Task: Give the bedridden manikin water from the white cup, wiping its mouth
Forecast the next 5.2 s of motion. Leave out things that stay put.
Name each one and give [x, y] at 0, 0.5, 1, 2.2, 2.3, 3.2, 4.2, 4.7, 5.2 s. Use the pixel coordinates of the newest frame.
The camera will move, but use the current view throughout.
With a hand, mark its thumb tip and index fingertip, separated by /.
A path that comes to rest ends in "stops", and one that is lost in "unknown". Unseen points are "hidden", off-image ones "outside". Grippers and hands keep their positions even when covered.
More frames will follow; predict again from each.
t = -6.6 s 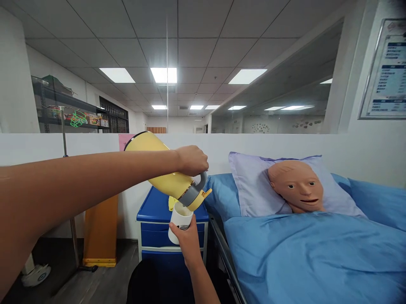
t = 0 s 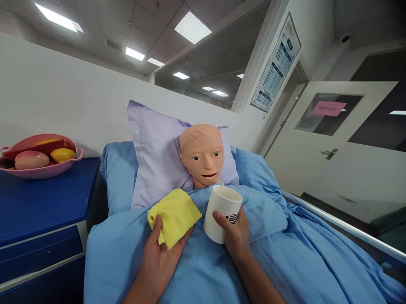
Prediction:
white cup with straw: [223, 214] [222, 214] [221, 213] [221, 213] [220, 213] [220, 212] [225, 216] [245, 211] [240, 210]
yellow cloth: [174, 216] [175, 219] [173, 221] [174, 228] [173, 230] [174, 235] [174, 236] [220, 169] [214, 186]
left hand: [161, 215]/[165, 207] [165, 218]/[165, 208] [163, 219]/[164, 210] [163, 228]/[164, 217] [163, 228]/[164, 218] [164, 233]/[164, 223] [166, 235]/[166, 223] [221, 194]/[227, 176] [217, 202]/[222, 194]
right hand: [214, 210]/[221, 199] [212, 210]/[218, 198] [213, 208]/[218, 196] [213, 208]/[217, 195] [214, 207]/[217, 194] [215, 206]/[216, 193] [215, 214]/[223, 198] [243, 203]/[247, 196] [239, 202]/[242, 195]

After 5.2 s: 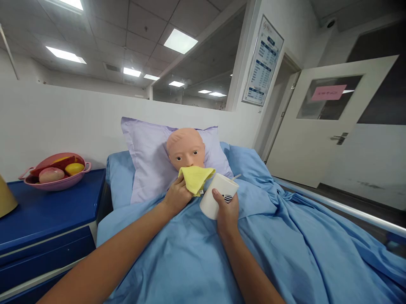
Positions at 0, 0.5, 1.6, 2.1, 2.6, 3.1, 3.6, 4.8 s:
white cup with straw: [218, 196] [218, 197] [216, 196] [217, 196] [212, 197] [202, 202] stops
yellow cloth: [196, 178] [200, 171] [194, 178] [197, 171] [175, 187] [172, 199] [176, 203] [166, 200]
left hand: [199, 191]/[203, 185] [206, 183]/[211, 170] [197, 188]/[202, 180] [202, 180]/[206, 172] [166, 197]/[176, 180] [167, 195]/[169, 190] [180, 198]/[183, 194] [165, 199]/[166, 194]
right hand: [215, 188]/[222, 183] [212, 188]/[220, 182] [210, 189]/[219, 182] [211, 189]/[220, 183] [204, 192]/[214, 184] [193, 200]/[201, 188] [190, 201]/[197, 189] [194, 196]/[198, 187]

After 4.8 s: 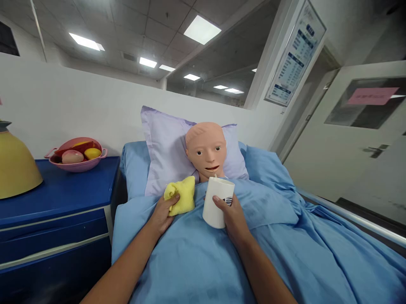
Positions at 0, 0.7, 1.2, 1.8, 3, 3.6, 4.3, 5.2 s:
white cup with straw: [218, 202] [217, 203] [216, 204] [217, 203] [238, 199] [237, 199] [235, 198] [216, 205]
yellow cloth: [181, 195] [181, 196] [181, 197] [181, 196] [216, 177] [218, 171] [215, 174] [183, 201]
left hand: [181, 194]/[181, 189] [180, 196]/[181, 189] [180, 195]/[181, 188] [180, 195]/[181, 188] [215, 192]/[221, 186] [221, 187]/[226, 185] [215, 186]/[221, 186] [177, 198]/[182, 193]
right hand: [213, 195]/[215, 186] [210, 197]/[214, 185] [210, 197]/[213, 187] [211, 197]/[215, 186] [241, 190]/[241, 184] [239, 189]/[240, 184] [236, 189]/[237, 184] [208, 198]/[215, 190]

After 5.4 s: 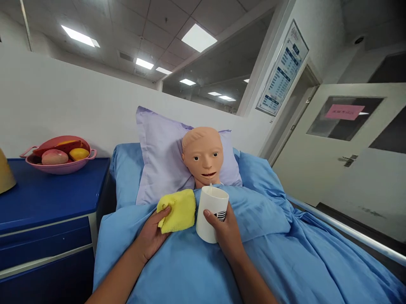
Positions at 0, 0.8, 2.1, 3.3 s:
white cup with straw: [213, 215] [216, 212] [214, 212] [228, 209]
yellow cloth: [177, 211] [177, 213] [177, 213] [215, 188]
left hand: [172, 207]/[177, 201] [171, 208]/[177, 202] [172, 208]/[177, 202] [203, 197]/[219, 194]
right hand: [205, 208]/[210, 198] [212, 204]/[212, 197] [211, 204]/[213, 196] [230, 199]/[231, 191]

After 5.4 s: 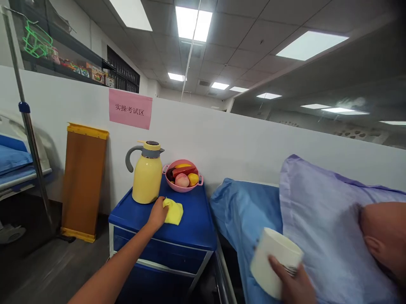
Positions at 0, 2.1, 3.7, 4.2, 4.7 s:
white cup with straw: [276, 263] [197, 205] stops
blue cabinet drawer: [159, 252] [159, 252] [158, 251] [153, 270] [153, 270]

